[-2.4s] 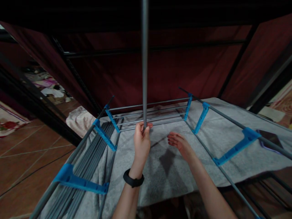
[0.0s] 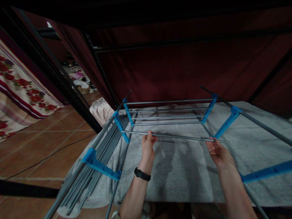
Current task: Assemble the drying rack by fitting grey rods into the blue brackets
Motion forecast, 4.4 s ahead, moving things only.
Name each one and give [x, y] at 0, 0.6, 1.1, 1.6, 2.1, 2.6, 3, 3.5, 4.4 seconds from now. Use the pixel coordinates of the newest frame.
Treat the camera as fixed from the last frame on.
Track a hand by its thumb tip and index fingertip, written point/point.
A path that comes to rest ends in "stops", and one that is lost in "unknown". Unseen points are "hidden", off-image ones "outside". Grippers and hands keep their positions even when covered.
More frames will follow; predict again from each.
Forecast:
grey metal rod: [170, 136] [175, 139] [175, 138] [176, 138] [176, 139] [180, 140] [177, 142] [179, 144] [175, 144]
left hand: [152, 131]/[152, 133] [146, 139]/[148, 138] [148, 139]/[149, 138] [151, 140]/[151, 139] [156, 139]/[157, 140] [173, 144]/[174, 144] [170, 148]/[173, 143] [173, 148]/[176, 148] [175, 148]/[176, 144]
right hand: [215, 141]/[216, 139] [207, 138]/[208, 137] [202, 135]/[205, 138] [200, 135]/[202, 136] [200, 136]/[203, 139] [200, 138]/[202, 140] [200, 140]/[202, 140] [202, 141]/[203, 141] [202, 142]/[202, 141]

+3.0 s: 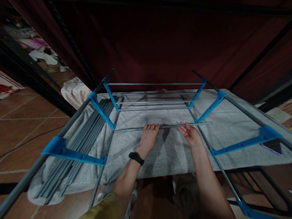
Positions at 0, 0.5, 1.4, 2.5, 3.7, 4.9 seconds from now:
grey metal rod: [163, 127] [165, 129] [162, 129] [154, 128] [155, 124] [156, 125]
left hand: [156, 132]/[160, 128] [159, 133]/[162, 132] [161, 132]/[163, 128] [154, 130]/[154, 129] [146, 127]/[149, 125] [150, 126]/[154, 125]

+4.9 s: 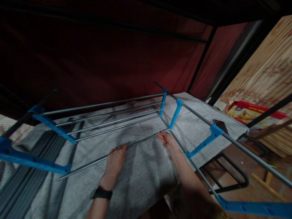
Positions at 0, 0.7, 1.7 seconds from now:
right hand: [161, 132]/[161, 132] [161, 132]/[162, 132] [171, 135]/[170, 128]

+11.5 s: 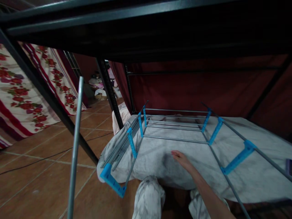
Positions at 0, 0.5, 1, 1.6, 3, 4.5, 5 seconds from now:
grey metal rod: hidden hidden [172, 169] [180, 144] [164, 140] [176, 134] [176, 117]
right hand: [173, 155]/[171, 153] [200, 156]/[190, 156] [207, 150]/[206, 149] [206, 147]/[207, 146] [199, 138]/[201, 140] [184, 135]/[181, 135] [180, 139]/[178, 138]

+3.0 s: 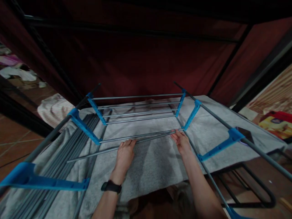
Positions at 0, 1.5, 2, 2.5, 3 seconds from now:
grey metal rod: [132, 143] [148, 132] [143, 110] [120, 113] [115, 123]
left hand: [130, 148]/[136, 142] [143, 139]/[143, 135] [140, 123]/[140, 122] [131, 118]/[131, 119] [129, 121]/[127, 122]
right hand: [175, 130]/[178, 132] [158, 134]/[154, 133] [154, 139]/[151, 137] [154, 147]/[150, 143] [167, 134]/[167, 129]

